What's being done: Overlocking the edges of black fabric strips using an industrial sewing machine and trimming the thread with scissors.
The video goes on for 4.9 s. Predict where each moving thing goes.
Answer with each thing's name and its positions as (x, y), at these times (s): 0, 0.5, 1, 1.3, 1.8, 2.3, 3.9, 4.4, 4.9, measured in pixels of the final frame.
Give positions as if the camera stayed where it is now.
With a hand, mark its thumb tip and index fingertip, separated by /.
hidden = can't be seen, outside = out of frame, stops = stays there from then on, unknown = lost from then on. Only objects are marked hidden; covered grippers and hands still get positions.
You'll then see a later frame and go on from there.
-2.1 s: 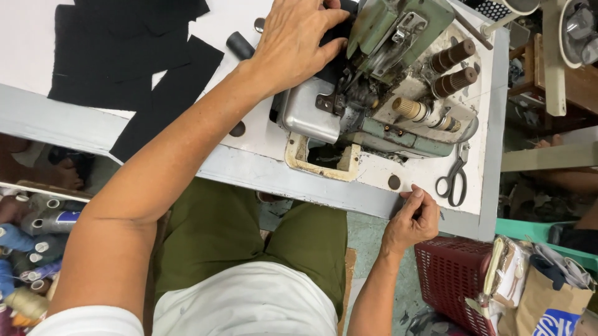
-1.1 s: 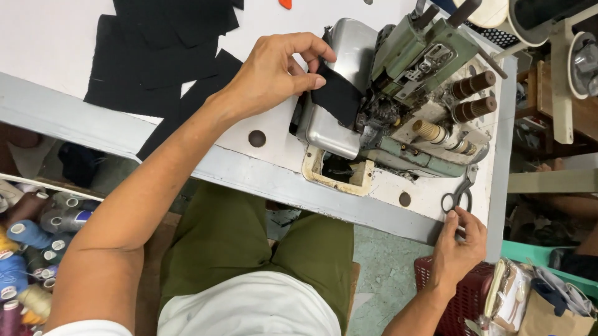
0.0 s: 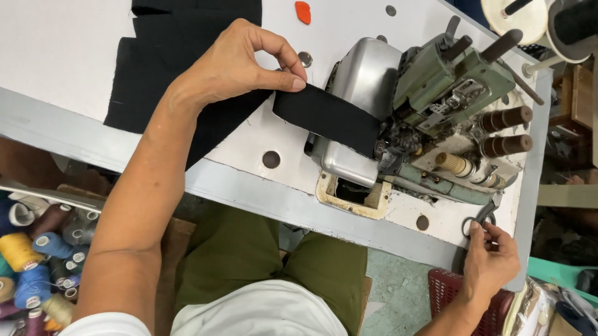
black fabric strip: (313, 110) (303, 104) (318, 115) (330, 118) (326, 119) (318, 79) (341, 90) stops
left hand: (306, 87)/(301, 83) (291, 89)/(293, 75) (285, 110)/(290, 104) (281, 118)/(288, 118) (277, 125)/(290, 127) (288, 58)/(300, 53) unknown

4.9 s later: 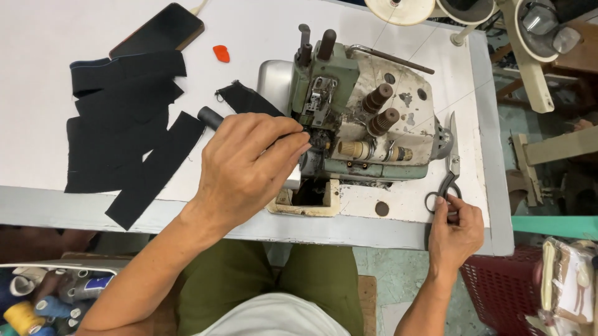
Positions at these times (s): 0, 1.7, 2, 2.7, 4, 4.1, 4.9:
black fabric strip: (156, 170) (156, 170) (156, 170) (156, 170) (168, 156) (169, 155) (232, 177)
left hand: (302, 134)/(300, 140) (376, 46)/(366, 61) (384, 48)/(391, 43) (134, 143)/(140, 128) unknown
right hand: (443, 200)/(449, 198) (445, 202)/(450, 199) (441, 199)/(450, 196) (450, 194)/(452, 191) (403, 214)/(399, 205) (348, 224)/(344, 205) (287, 202)/(294, 201)

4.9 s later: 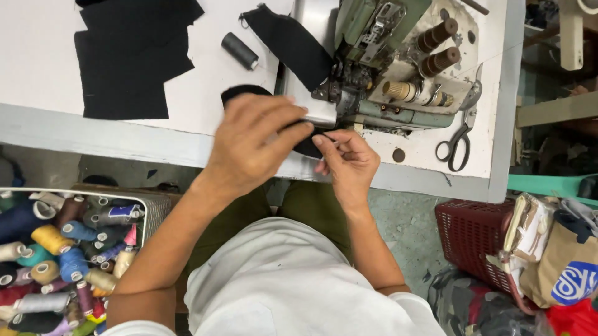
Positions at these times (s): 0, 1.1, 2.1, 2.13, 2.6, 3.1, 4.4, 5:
black fabric strip: (271, 110) (286, 95) (283, 90) (283, 90) (285, 91) (285, 90) (250, 91) (251, 85)
left hand: (300, 127)/(306, 125) (319, 114)/(328, 114) (316, 110)/(326, 104) (316, 110)/(326, 104) (313, 113)/(325, 105) (313, 115)/(324, 107) (310, 94)/(324, 84) (311, 85)/(327, 74)
right hand: (318, 141)/(325, 140) (320, 145)/(331, 120) (318, 138)/(334, 108) (319, 138)/(334, 108) (307, 149)/(323, 120) (306, 149)/(323, 119) (330, 161)/(334, 141) (329, 157)/(325, 144)

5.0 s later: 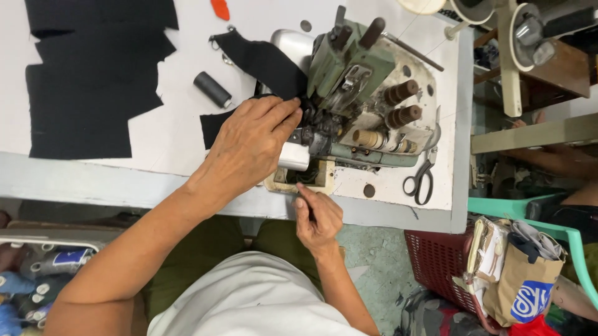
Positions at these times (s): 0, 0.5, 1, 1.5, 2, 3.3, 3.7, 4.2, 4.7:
black fabric strip: (220, 125) (216, 129) (265, 158) (277, 168) (272, 178) (284, 193) (287, 189) (285, 202) (287, 191)
left hand: (281, 127)/(298, 116) (284, 121)/(299, 107) (275, 117)/(289, 107) (283, 126)/(284, 109) (285, 130)/(288, 119) (298, 148)/(298, 135) (299, 148)/(299, 136) (303, 168)/(307, 160) (303, 164)/(306, 155)
right hand: (300, 196)/(296, 182) (300, 193)/(294, 184) (298, 194)/(291, 187) (299, 193)/(292, 176) (277, 187)/(274, 187) (287, 203)/(285, 203) (301, 212)/(291, 202) (296, 213)/(283, 217) (295, 212)/(283, 212)

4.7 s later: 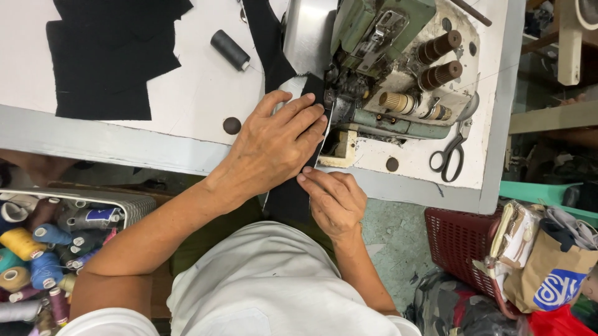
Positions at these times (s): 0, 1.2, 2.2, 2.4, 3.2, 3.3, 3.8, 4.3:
black fabric strip: (304, 159) (310, 134) (313, 100) (312, 93) (311, 79) (311, 78) (313, 67) (314, 63)
left hand: (322, 131)/(325, 121) (317, 128)/(321, 124) (314, 124)/(318, 123) (313, 129)/(320, 127) (310, 138)/(320, 130) (310, 139)/(320, 132) (310, 134)/(319, 126) (309, 134)/(318, 127)
right hand: (310, 181)/(298, 181) (315, 172)/(304, 169) (311, 167)/(307, 163) (311, 166)/(308, 161) (316, 153)/(315, 151) (317, 151)/(314, 151) (316, 147)/(314, 148) (317, 144)/(316, 144)

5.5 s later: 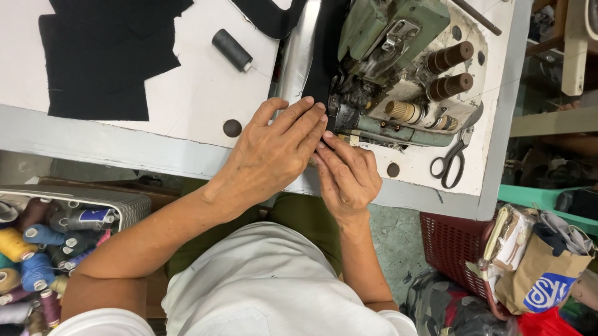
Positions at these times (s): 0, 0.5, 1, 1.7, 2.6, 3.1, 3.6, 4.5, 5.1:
black fabric strip: (322, 61) (322, 58) (330, 56) (335, 52) (356, 106) stops
left hand: (310, 131)/(324, 120) (308, 131)/(324, 119) (306, 129)/(323, 119) (301, 124)/(320, 119) (407, 43)/(439, 15) outside outside (381, 60)/(374, 55) (389, 52)/(380, 24)
right hand: (316, 150)/(318, 143) (313, 152)/(315, 143) (321, 159)/(319, 147) (447, 174)/(441, 160) (431, 167)/(427, 157) (435, 171)/(425, 164) (437, 168)/(421, 164) (436, 166)/(423, 161) (435, 166)/(425, 159)

